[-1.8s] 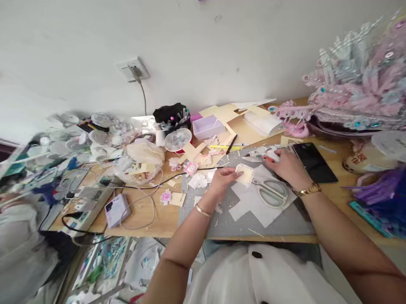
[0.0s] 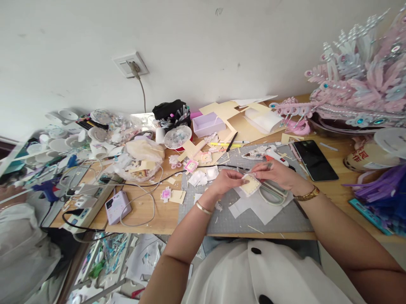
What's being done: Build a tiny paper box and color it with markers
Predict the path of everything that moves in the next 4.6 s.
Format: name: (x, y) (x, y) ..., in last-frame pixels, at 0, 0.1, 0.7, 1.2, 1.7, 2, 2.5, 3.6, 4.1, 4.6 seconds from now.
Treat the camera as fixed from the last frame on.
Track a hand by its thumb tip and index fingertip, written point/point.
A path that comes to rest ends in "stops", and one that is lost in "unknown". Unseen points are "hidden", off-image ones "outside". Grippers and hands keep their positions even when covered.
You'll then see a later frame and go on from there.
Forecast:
right hand: (251, 176)/(250, 177) (250, 176)/(250, 178) (255, 167)/(250, 171) (252, 173)/(250, 174) (251, 174)/(250, 175) (251, 175)/(250, 176) (253, 172)/(251, 174) (252, 174)/(249, 175) (251, 175)/(248, 174) (248, 175)/(247, 175)

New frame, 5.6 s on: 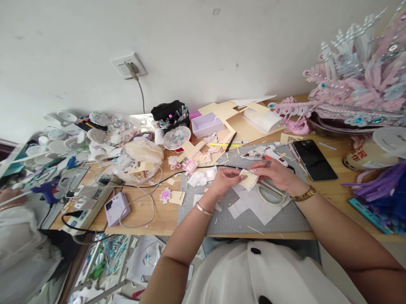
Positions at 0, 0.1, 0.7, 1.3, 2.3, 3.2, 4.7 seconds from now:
small cream paper box piece: (248, 179) (248, 179) (248, 179) (240, 169) (235, 165) stops
white glue gun with orange trigger: (270, 153) (270, 153) (270, 153) (270, 153) (279, 143) (264, 150) (264, 149)
left hand: (248, 177)/(246, 177) (248, 177)/(245, 177) (249, 176)/(245, 177) (241, 168)/(237, 169) (236, 163)/(230, 167) stops
right hand: (250, 172)/(248, 172) (250, 172)/(249, 172) (251, 170)/(248, 171) (279, 142)/(273, 153) (267, 153)/(275, 148) (257, 160)/(266, 151) (262, 159)/(268, 151)

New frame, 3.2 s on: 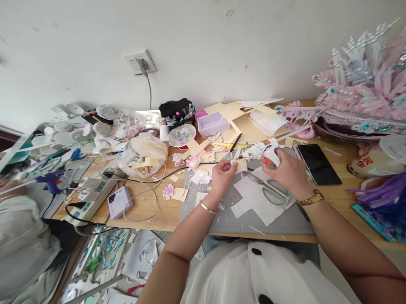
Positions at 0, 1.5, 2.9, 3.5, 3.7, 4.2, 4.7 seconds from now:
right hand: (262, 162)/(271, 153) (267, 161)/(273, 153) (271, 158)/(278, 150) (267, 160)/(278, 157) (262, 160)/(264, 155) (251, 172)/(247, 165) (255, 166)/(246, 163)

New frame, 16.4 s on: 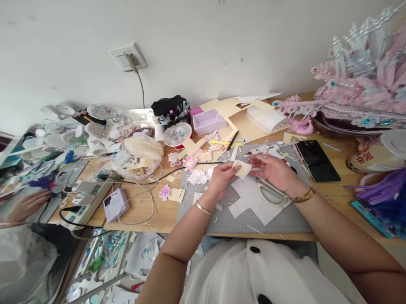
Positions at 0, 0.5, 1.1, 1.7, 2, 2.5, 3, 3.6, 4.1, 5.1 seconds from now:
left hand: (243, 166)/(241, 166) (245, 167)/(241, 167) (247, 172)/(246, 172) (248, 173)/(247, 172) (249, 174)/(245, 172) (248, 172)/(245, 172) (246, 170)/(244, 170) (249, 172)/(243, 171) (250, 174)/(245, 173) (242, 165)/(236, 165)
right hand: (257, 159)/(253, 159) (245, 170)/(248, 168) (252, 163)/(251, 164) (251, 166)/(251, 168) (251, 168)/(250, 168) (250, 168)/(250, 169) (251, 163)/(247, 166) (247, 169)/(246, 168) (249, 168)/(247, 169) (264, 162)/(277, 155)

